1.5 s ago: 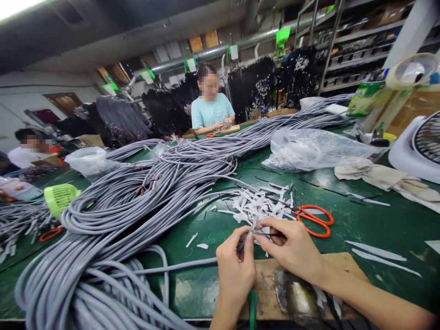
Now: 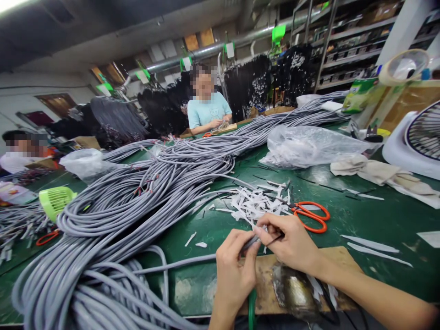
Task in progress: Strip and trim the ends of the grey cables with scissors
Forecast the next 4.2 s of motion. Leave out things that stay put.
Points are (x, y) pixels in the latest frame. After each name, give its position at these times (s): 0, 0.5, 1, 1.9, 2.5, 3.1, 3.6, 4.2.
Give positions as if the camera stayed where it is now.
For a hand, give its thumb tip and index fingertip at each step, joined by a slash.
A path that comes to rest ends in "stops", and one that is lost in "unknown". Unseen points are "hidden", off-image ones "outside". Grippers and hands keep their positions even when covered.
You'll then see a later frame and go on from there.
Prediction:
thin black pick tool: (274, 238) (272, 241) (274, 242) (276, 243) (274, 237) (272, 232) (269, 220) (267, 234)
left hand: (256, 242)/(260, 239) (251, 242)/(261, 239) (253, 242)/(250, 268) (253, 241)/(255, 241) (244, 239)/(248, 233) (251, 242)/(255, 236) (250, 239)/(252, 235) (254, 241)/(255, 243)
right hand: (257, 228)/(258, 234) (255, 231)/(256, 235) (255, 233)/(262, 245) (258, 230)/(259, 238) (260, 221)/(263, 226) (255, 231)/(259, 238) (262, 231)/(262, 223) (258, 234)/(253, 238)

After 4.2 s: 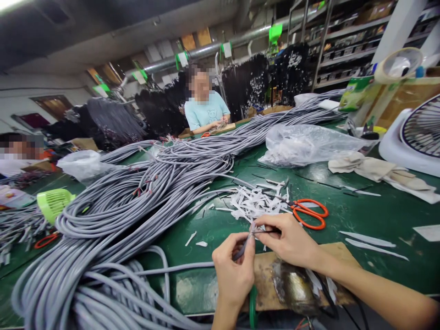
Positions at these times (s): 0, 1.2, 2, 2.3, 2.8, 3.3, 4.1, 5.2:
thin black pick tool: (266, 231) (267, 236) (270, 237) (268, 239) (268, 232) (267, 238) (267, 226) (267, 252)
left hand: (253, 238)/(255, 240) (245, 241)/(248, 265) (246, 239)/(252, 249) (250, 241)/(247, 233) (247, 243)/(239, 247) (242, 248)/(233, 256) (244, 244)/(243, 238) (246, 246)/(245, 238)
right hand: (258, 232)/(253, 236) (258, 241)/(257, 247) (259, 236)/(257, 243) (253, 238)/(249, 233) (258, 232)/(255, 236) (247, 255)/(249, 250) (253, 227)/(257, 233) (252, 252)/(256, 260)

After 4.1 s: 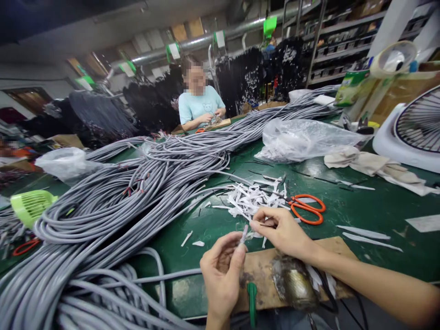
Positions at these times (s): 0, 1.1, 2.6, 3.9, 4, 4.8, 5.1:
grey cable: (182, 273) (185, 276) (187, 274) (189, 272) (189, 272) (193, 268) (193, 272)
thin black pick tool: (267, 224) (268, 251) (273, 243) (273, 230) (271, 231) (280, 221) (275, 240)
left hand: (244, 244)/(243, 237) (246, 246)/(245, 237) (256, 248)/(248, 239) (249, 237)/(242, 241) (250, 239)/(247, 242) (255, 240)/(259, 233) (254, 238)/(255, 233)
right hand: (253, 226)/(257, 231) (252, 251)/(256, 259) (251, 248)/(246, 247) (255, 224)/(255, 224) (256, 224)/(253, 221) (261, 223)/(264, 222) (263, 228)/(258, 232)

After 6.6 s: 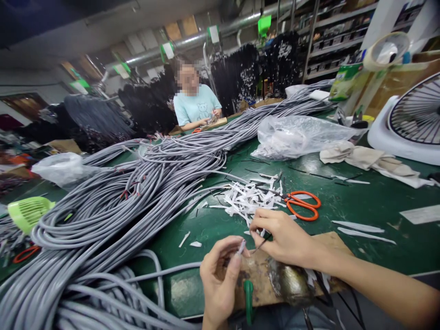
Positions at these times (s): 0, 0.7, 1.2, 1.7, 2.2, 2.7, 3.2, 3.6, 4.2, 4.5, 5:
thin black pick tool: (261, 244) (267, 239) (271, 246) (270, 245) hidden hidden hidden hidden hidden hidden (261, 233)
left hand: (241, 252)/(244, 241) (250, 246)/(255, 245) (248, 246)/(256, 245) (247, 246)/(255, 243) (237, 243)/(241, 230) (240, 244)/(244, 232) (241, 245)/(247, 235) (244, 246)/(249, 237) (244, 246)/(251, 239) (246, 246)/(252, 240) (248, 250)/(254, 243)
right hand: (254, 233)/(253, 240) (250, 233)/(257, 244) (248, 240)/(274, 246) (245, 242)/(273, 247) (254, 222)/(251, 223) (249, 235)/(255, 239) (254, 229)/(256, 232) (259, 229)/(268, 237) (260, 236)/(272, 244) (255, 230)/(255, 233) (256, 238)/(252, 239)

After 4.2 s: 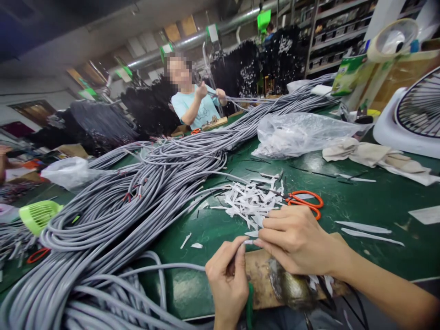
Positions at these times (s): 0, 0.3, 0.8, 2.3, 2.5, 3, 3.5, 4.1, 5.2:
thin black pick tool: hidden hidden (260, 236) hidden hidden (268, 241) (264, 236) (265, 244) (265, 243)
left hand: (243, 248)/(251, 242) (246, 248)/(252, 242) (247, 253)/(254, 246) (242, 251)/(249, 244) (245, 250)/(250, 240) (239, 249)/(240, 238) (249, 248)/(253, 243) (247, 245)/(251, 238) (258, 255)/(262, 262)
right hand: (259, 239)/(272, 246) (253, 233)/(254, 236) (255, 240)/(251, 242) (243, 242)/(269, 249) (247, 230)/(260, 239) (251, 237)/(256, 249) (253, 238)/(252, 240) (253, 248)/(257, 255) (253, 251)/(266, 259)

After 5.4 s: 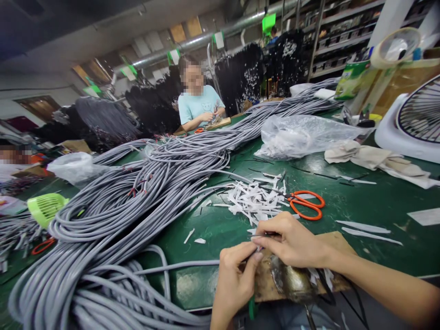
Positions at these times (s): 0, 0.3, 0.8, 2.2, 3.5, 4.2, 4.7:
grey cable: (194, 263) (197, 257) (190, 273) (183, 278) (179, 278) (190, 271) (188, 270)
orange-handled scissors: (300, 201) (300, 201) (300, 201) (304, 204) (257, 235) (261, 229) (260, 232)
thin black pick tool: (268, 235) (268, 224) hidden hidden hidden hidden hidden
left hand: (260, 252)/(266, 264) (255, 250)/(267, 246) (249, 236)/(255, 230) (242, 233)/(241, 225) (235, 236)/(238, 236) (246, 234)/(247, 227) (246, 238)/(243, 236)
right hand: (256, 239)/(266, 250) (255, 228)/(271, 238) (263, 244)/(261, 255) (313, 205)/(315, 207) (259, 223)/(267, 233) (259, 233)/(263, 233) (260, 236)/(266, 236)

